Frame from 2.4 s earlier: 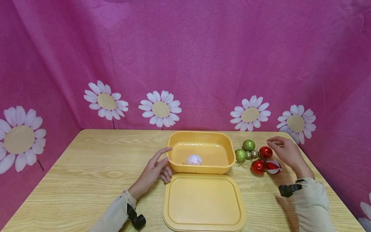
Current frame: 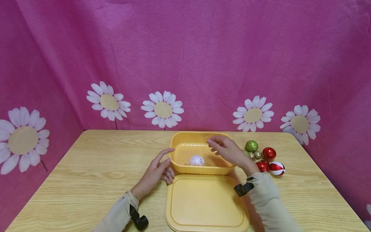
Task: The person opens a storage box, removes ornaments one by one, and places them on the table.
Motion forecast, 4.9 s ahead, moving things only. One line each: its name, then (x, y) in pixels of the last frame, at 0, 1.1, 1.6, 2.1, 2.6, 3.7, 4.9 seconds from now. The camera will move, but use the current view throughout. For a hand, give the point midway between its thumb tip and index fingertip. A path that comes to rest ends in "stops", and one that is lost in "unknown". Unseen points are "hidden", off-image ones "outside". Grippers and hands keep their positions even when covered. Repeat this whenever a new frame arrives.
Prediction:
white ball ornament: (197, 161) (197, 160) (196, 160) (199, 158) (206, 155) (238, 145) (285, 151)
right hand: (209, 141) (196, 157) (196, 155) (199, 153) (207, 150) (238, 139) (285, 146)

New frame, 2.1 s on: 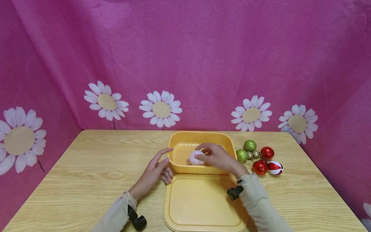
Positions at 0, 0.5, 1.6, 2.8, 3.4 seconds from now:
white ball ornament: (197, 157) (204, 154) (236, 145) (283, 151) (281, 158)
right hand: (197, 152) (205, 149) (236, 139) (283, 145) (280, 153)

